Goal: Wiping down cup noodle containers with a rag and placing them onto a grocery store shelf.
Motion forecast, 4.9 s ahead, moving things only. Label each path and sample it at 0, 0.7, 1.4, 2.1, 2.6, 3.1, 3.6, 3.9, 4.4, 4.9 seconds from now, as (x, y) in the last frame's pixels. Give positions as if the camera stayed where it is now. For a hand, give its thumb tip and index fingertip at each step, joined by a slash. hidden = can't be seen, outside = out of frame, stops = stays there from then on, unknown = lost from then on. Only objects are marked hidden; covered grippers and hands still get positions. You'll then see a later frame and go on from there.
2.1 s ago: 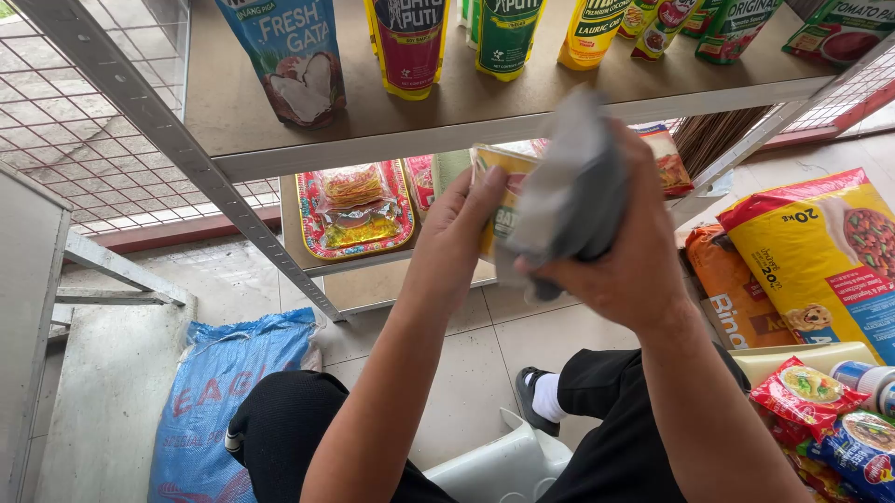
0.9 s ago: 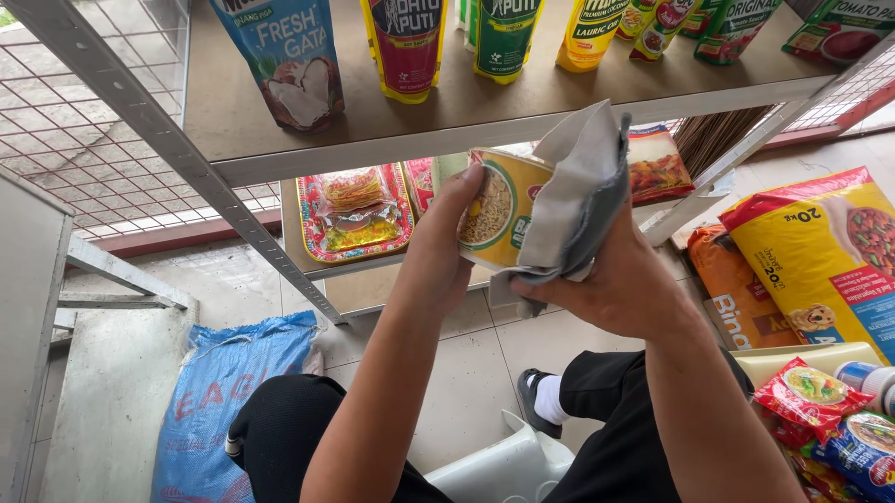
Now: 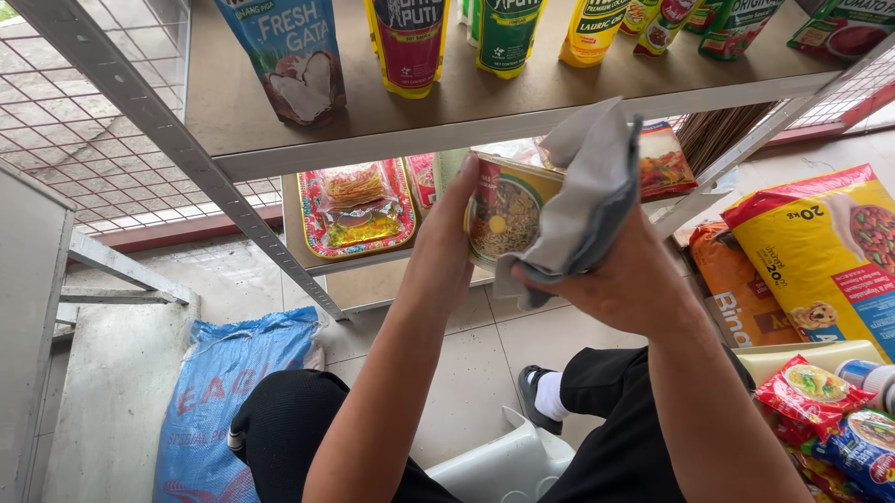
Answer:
yellow Batchoy noodle cup: (512, 212) (526, 194) (509, 201) (522, 208) (527, 210) (516, 210) (512, 204) (522, 201) (522, 204) (527, 209)
grey and white rag: (587, 198) (636, 157) (589, 191) (626, 159) (612, 171) (599, 183) (580, 195) (607, 173) (593, 194) (613, 183)
left hand: (464, 163)/(514, 162) (504, 184)/(516, 156) (466, 173)/(510, 165) (489, 182)/(526, 173) (500, 186)/(515, 159) (490, 186)/(500, 156) (500, 185)/(501, 150) (526, 197)/(487, 140) (518, 200)/(520, 172) (526, 202)/(502, 142)
right hand: (523, 264)/(559, 175) (582, 186)/(586, 161) (542, 264)/(570, 165) (576, 199)/(583, 169) (550, 255)/(568, 190) (531, 277)/(540, 210) (535, 263)/(579, 155) (551, 258)/(571, 180) (560, 290)/(568, 195) (550, 257)/(565, 189)

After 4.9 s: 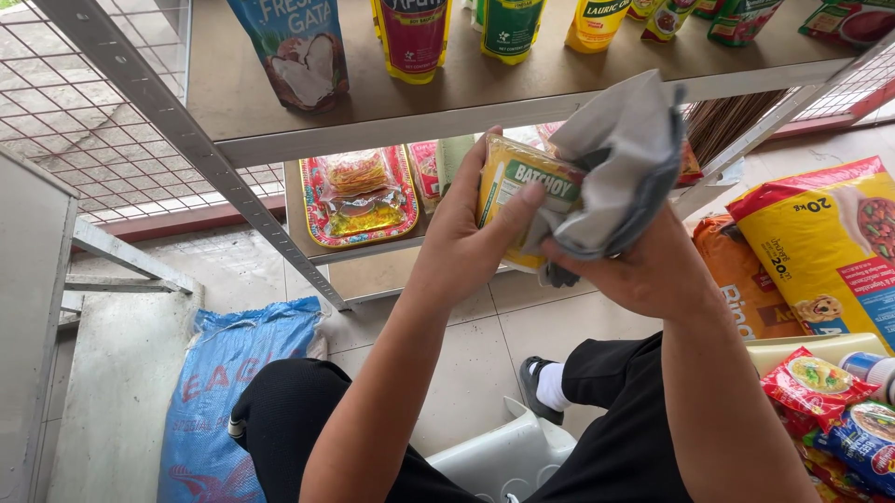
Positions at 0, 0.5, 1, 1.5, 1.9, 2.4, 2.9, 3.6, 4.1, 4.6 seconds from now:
grey and white rag: (620, 170) (593, 199) (587, 198) (629, 153) (649, 143) (649, 144) (644, 152) (608, 184) (590, 197) (587, 200)
left hand: (531, 191)/(506, 130) (512, 182)/(502, 146) (481, 159)/(507, 159) (496, 169)/(491, 148) (537, 189)/(500, 145) (510, 168)/(505, 140) (500, 162)/(535, 165) (489, 156)/(529, 154) (509, 168)/(493, 140) (496, 169)/(522, 162)
right hand: (555, 247)/(571, 178) (527, 269)/(560, 152) (539, 280)/(555, 183) (570, 205)/(573, 183) (598, 170)/(599, 158) (590, 175)/(595, 154) (578, 185)/(586, 169) (555, 213)/(578, 166) (519, 262)/(553, 160) (530, 277)/(545, 194)

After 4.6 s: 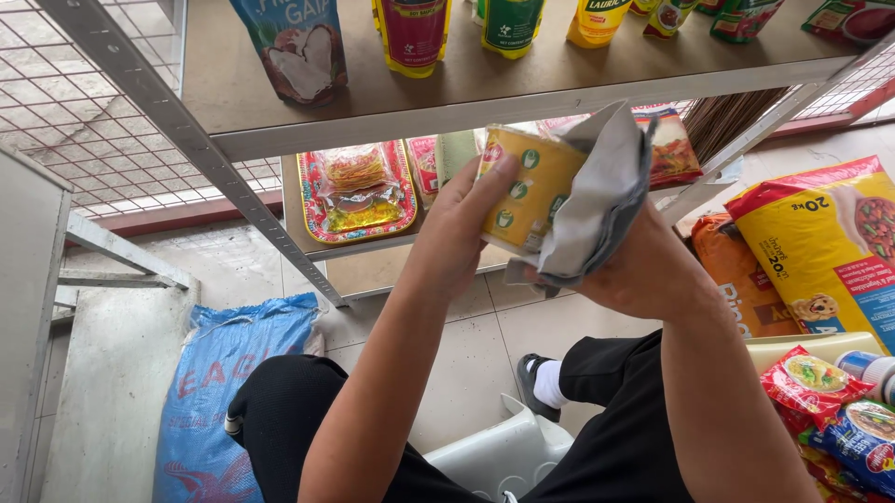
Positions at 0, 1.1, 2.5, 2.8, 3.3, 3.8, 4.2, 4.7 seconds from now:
yellow Batchoy noodle cup: (533, 190) (544, 193) (551, 186) (550, 191) (537, 191) (535, 178) (537, 186) (531, 188)
grey and white rag: (594, 196) (658, 154) (666, 156) (679, 141) (666, 164) (591, 268) (597, 195) (589, 199)
left hand: (502, 162)/(528, 156) (519, 167)/(537, 157) (497, 156)/(497, 119) (532, 167)/(517, 125) (572, 234)/(527, 144) (561, 248)/(507, 123) (569, 238)/(516, 125) (569, 243)/(511, 131)
right hand: (534, 273)/(552, 189) (582, 207)/(604, 176) (581, 228)/(599, 170) (609, 183)/(622, 161) (606, 210)/(628, 148) (527, 330)/(543, 204) (538, 257)/(573, 175) (540, 246)/(591, 131)

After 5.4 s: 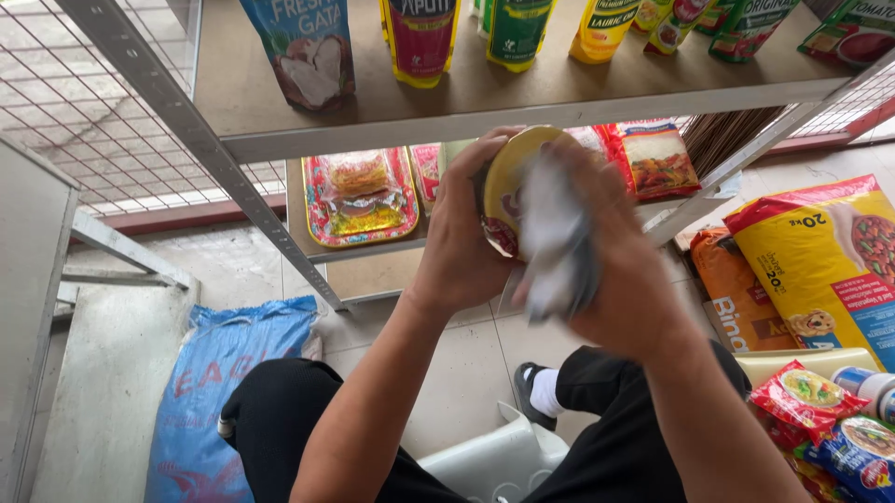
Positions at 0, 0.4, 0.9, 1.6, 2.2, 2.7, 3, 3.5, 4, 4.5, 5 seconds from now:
yellow Batchoy noodle cup: (517, 189) (537, 195) (518, 186) (529, 176) (456, 170) (469, 175) (471, 177) (485, 186) (535, 187) (511, 198) (475, 183)
grey and white rag: (555, 238) (593, 198) (665, 173) (651, 150) (529, 238) (558, 188) (561, 213) (529, 218) (601, 207) (617, 179) (547, 231)
left hand: (559, 244)/(499, 141) (573, 237)/(520, 141) (556, 264)/(458, 143) (504, 213)/(523, 181) (394, 148)/(441, 111) (421, 151)/(456, 118) (413, 149)/(463, 123) (470, 165)/(499, 163) (526, 207)/(486, 130) (449, 162)/(500, 145) (416, 153)/(468, 128)
right hand: (512, 291)/(570, 153) (538, 254)/(580, 146) (625, 216)/(612, 209) (588, 181)/(631, 115) (484, 266)/(513, 158) (511, 241)/(542, 152) (521, 263)/(556, 138) (498, 248)/(536, 170) (575, 211)/(602, 154) (605, 178)/(611, 133) (532, 210)/(541, 169)

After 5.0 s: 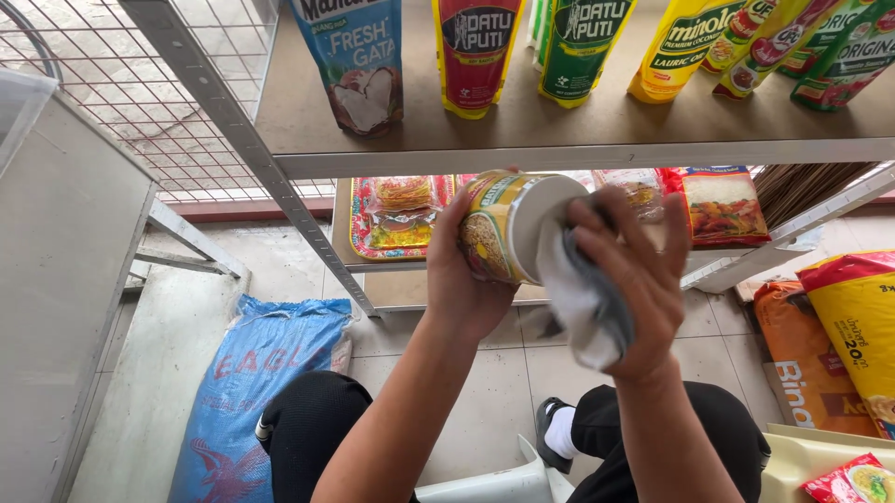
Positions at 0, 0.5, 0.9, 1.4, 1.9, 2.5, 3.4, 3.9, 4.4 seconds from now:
yellow Batchoy noodle cup: (515, 226) (507, 227) (508, 216) (510, 208) (497, 218) (502, 218) (515, 224) (569, 240) (550, 245)
grey and white rag: (580, 291) (566, 301) (551, 296) (642, 237) (555, 269) (557, 275) (570, 260) (631, 275) (626, 286)
left hand: (460, 192)/(514, 171) (455, 192)/(515, 177) (449, 190)/(500, 175) (442, 186)/(487, 172) (456, 190)/(501, 179) (465, 196)/(521, 185) (480, 202)/(516, 172) (566, 267)/(530, 184) (517, 230)/(520, 171)
right hand: (568, 268)/(581, 226) (543, 294)/(562, 240) (529, 320)/(554, 240) (637, 237)/(670, 196) (539, 305)/(565, 227) (535, 323)/(556, 246) (573, 291)/(571, 215) (638, 259)/(632, 211) (631, 313)/(640, 216)

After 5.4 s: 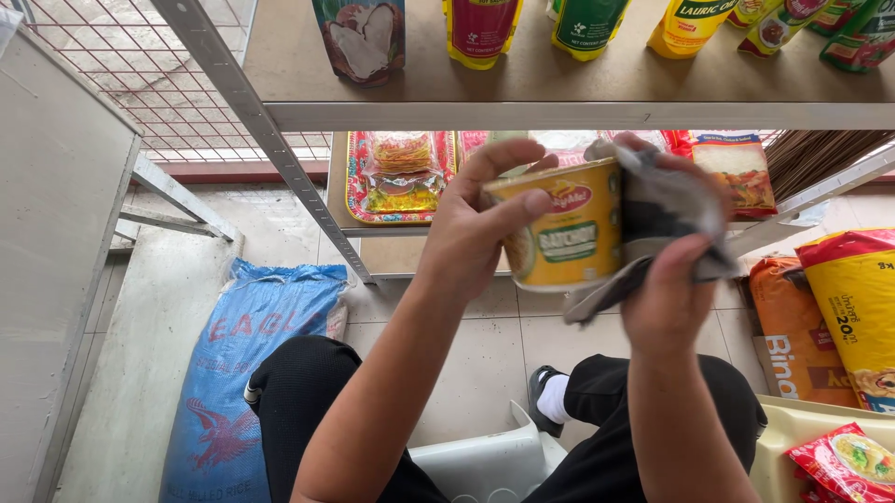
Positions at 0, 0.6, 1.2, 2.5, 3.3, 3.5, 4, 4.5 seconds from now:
yellow Batchoy noodle cup: (559, 226) (519, 199) (539, 206) (530, 204) (548, 208) (566, 228) (541, 215) (538, 198)
grey and white rag: (660, 226) (632, 292) (660, 274) (587, 265) (579, 301) (683, 297) (596, 243) (652, 283)
left hand: (537, 195)/(534, 149) (473, 146)/(547, 154) (497, 183)/(497, 142) (483, 157)/(503, 139) (518, 169)/(520, 159) (544, 191)/(534, 159) (526, 178)/(536, 155) (510, 170)/(520, 151)
right hand: (698, 249)/(664, 162) (725, 305)/(633, 253) (781, 301)/(668, 233) (641, 328)/(561, 244) (672, 377)/(543, 298) (861, 352)/(680, 269) (561, 266)/(601, 182) (713, 296)/(639, 248)

